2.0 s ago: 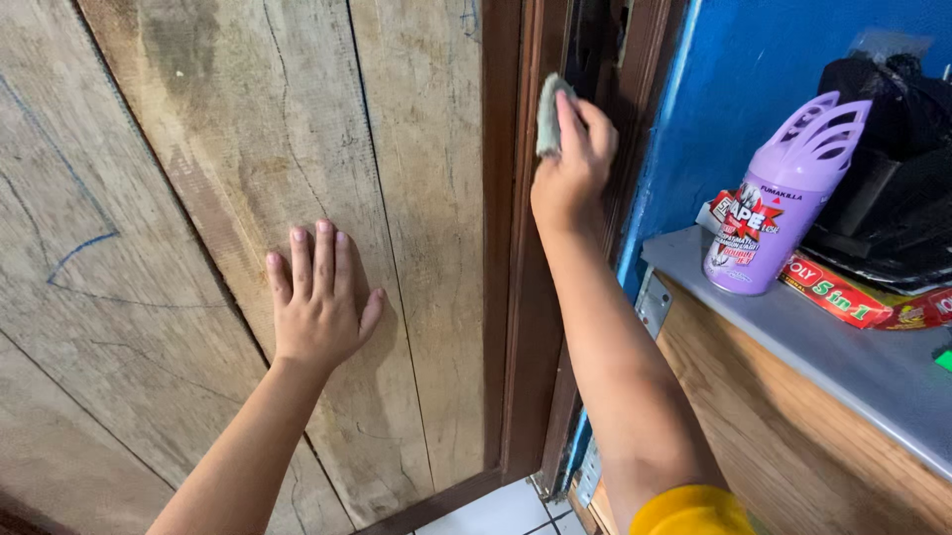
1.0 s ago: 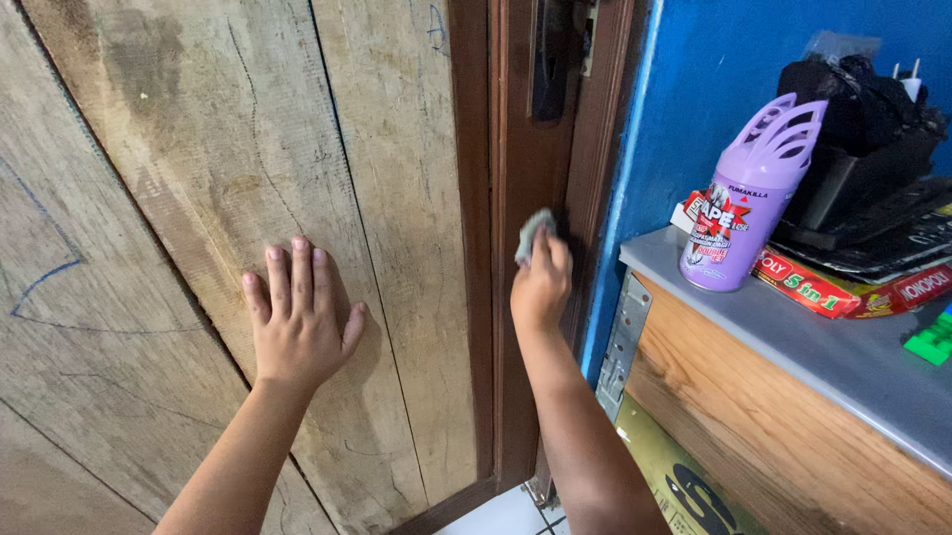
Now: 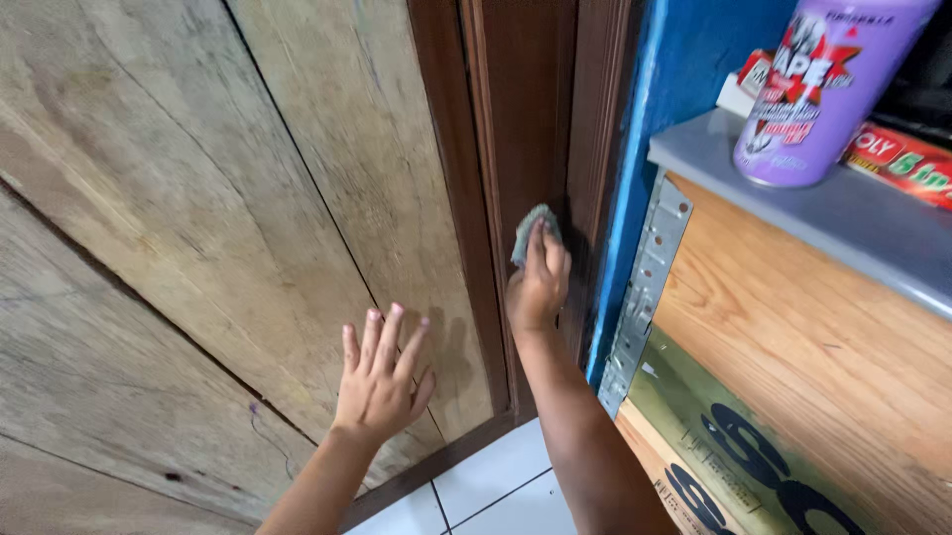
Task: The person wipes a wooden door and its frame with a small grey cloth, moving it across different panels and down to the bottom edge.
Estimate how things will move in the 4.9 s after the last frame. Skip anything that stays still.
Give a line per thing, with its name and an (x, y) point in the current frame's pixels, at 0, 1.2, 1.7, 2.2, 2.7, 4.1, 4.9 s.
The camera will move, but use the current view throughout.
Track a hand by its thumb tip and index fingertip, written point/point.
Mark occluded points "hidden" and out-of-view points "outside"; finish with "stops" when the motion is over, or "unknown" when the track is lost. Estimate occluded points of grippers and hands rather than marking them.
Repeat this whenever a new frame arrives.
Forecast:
small grey cloth: (533, 232) (484, 287) (453, 244) (498, 271) (531, 251) (509, 339) (480, 359)
left hand: (428, 372)/(422, 320) (433, 402)/(439, 355) (421, 404)/(424, 357) (418, 408)/(422, 364) (438, 413)/(440, 373) (448, 415)/(451, 379) (441, 422)/(442, 385)
right hand: (535, 258)/(536, 219) (485, 302)/(480, 277) (454, 271)/(450, 236) (504, 283)/(507, 260) (532, 277)/(535, 240) (504, 358)/(513, 326) (480, 379)/(480, 348)

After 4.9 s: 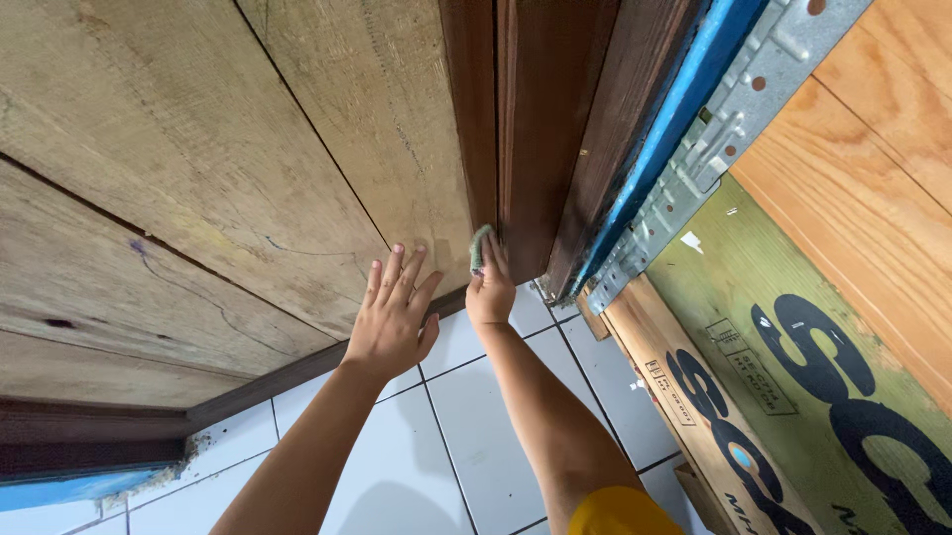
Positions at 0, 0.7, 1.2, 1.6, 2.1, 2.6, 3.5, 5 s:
small grey cloth: (480, 247) (531, 190) (521, 252) (506, 271) (493, 208) (490, 271) (453, 292) (385, 323)
left hand: (432, 315)/(436, 273) (432, 313)/(434, 275) (431, 315)/(433, 279) (428, 324)/(430, 293) (418, 330)/(418, 300) (417, 342)/(416, 313) (381, 399)/(375, 380) (309, 434)/(306, 426)
right hand: (478, 268)/(482, 234) (529, 213)/(540, 180) (503, 264)/(506, 258) (502, 269)/(499, 267) (481, 237)/(503, 199) (486, 281)/(489, 262) (441, 295)/(448, 287) (381, 324)/(379, 319)

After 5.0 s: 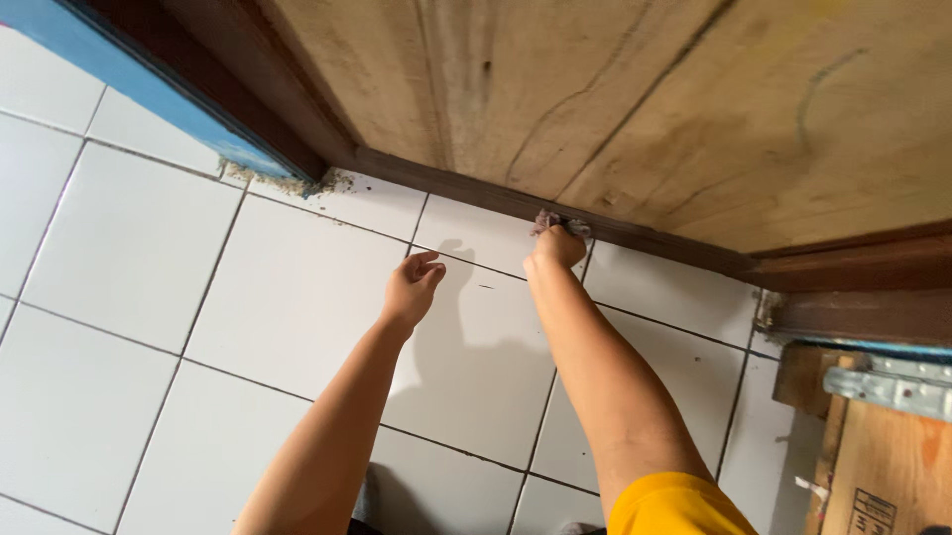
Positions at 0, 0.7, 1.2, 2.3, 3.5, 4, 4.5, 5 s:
small grey cloth: (559, 224) (470, 244) (607, 226) outside outside hidden hidden hidden
left hand: (440, 269)/(436, 255) (440, 260)/(438, 247) (534, 145)/(536, 138) unknown
right hand: (555, 222)/(558, 216) (482, 241)/(470, 238) (608, 221)/(611, 184) outside outside unknown

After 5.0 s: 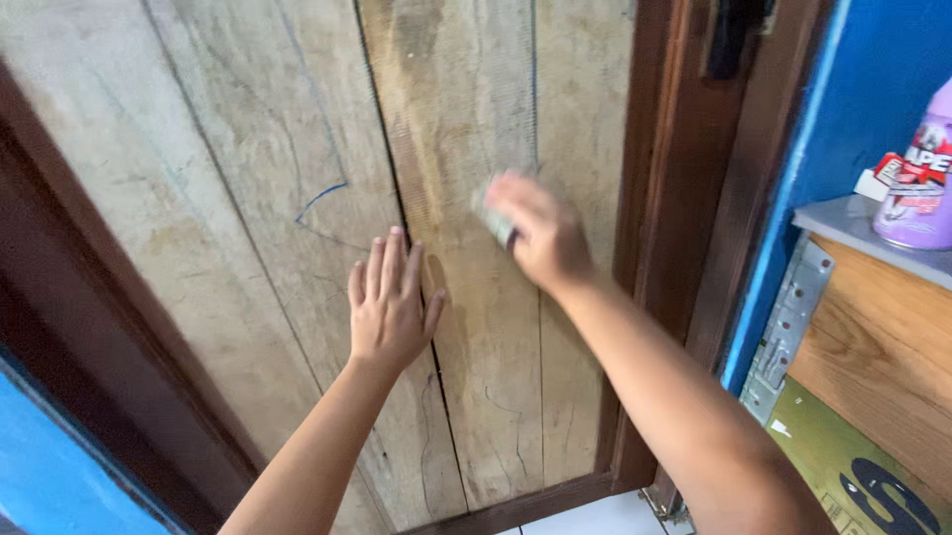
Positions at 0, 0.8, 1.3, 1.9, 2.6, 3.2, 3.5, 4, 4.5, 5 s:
small grey cloth: (498, 211) (550, 312) (615, 127) (603, 335) (570, 296) (618, 298) (597, 295) (618, 324) (597, 373) (605, 338)
left hand: (441, 292)/(414, 241) (493, 288)/(465, 236) (490, 297)/(458, 244) (492, 309)/(459, 255) (496, 376)/(464, 319) (502, 390)/(472, 335) (505, 393)/(473, 339) (505, 395)/(471, 341) (500, 402)/(471, 346) (488, 406)/(473, 349)
right hand: (496, 207)/(486, 194) (552, 325)/(539, 307) (624, 142)/(620, 106) (607, 336)/(604, 316) (560, 303)/(551, 286) (632, 314)/(624, 290) (591, 300)/(585, 285) (623, 343)/(628, 315) (597, 387)/(605, 356) (598, 350)/(614, 323)

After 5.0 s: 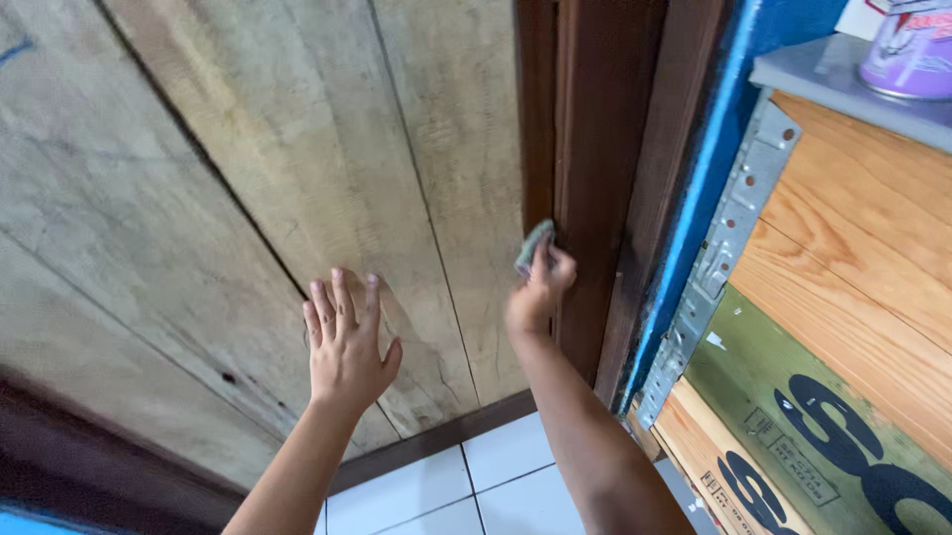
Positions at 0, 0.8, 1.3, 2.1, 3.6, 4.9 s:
small grey cloth: (534, 245) (493, 287) (476, 152) (425, 207) outside outside
left hand: (396, 339)/(368, 277) (387, 342)/(346, 282) (384, 343)/(342, 287) (358, 348)/(328, 284) (138, 310)/(26, 217) outside
right hand: (527, 260)/(543, 228) (498, 288)/(483, 270) (481, 165)/(463, 141) (411, 216)/(395, 200) outside (68, 190)/(60, 156)

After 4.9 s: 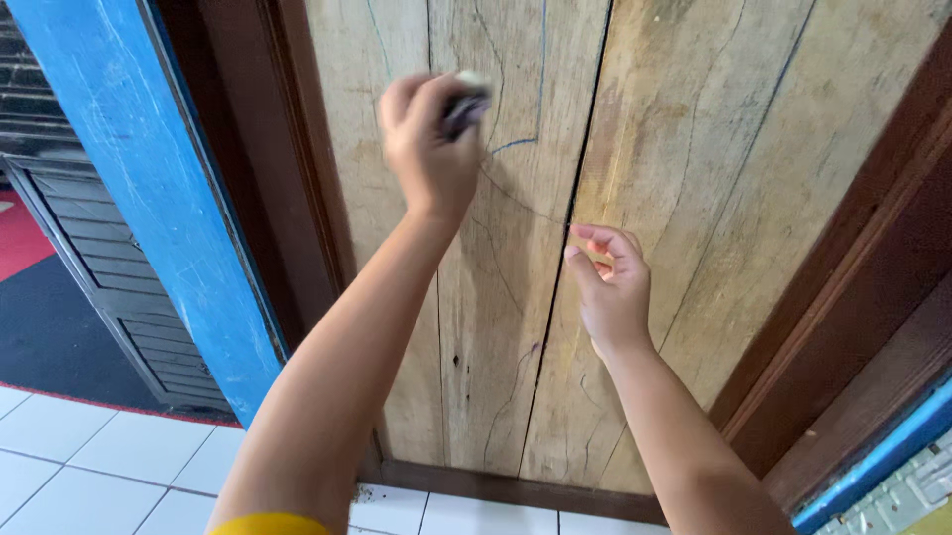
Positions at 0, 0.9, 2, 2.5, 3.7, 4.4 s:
small grey cloth: (464, 106) (517, 272) (481, 280) (428, 43) (346, 61) (365, 234)
left hand: (469, 114)/(461, 95) (511, 299)/(534, 275) (472, 309)/(503, 288) (430, 72)/(446, 34) (361, 88)/(356, 45) (364, 255)/(377, 227)
right hand: (569, 250)/(574, 236) (590, 282)/(591, 274) (538, 253)/(568, 201) (533, 251)/(574, 198) (431, 212)/(446, 153) (440, 212)/(449, 157)

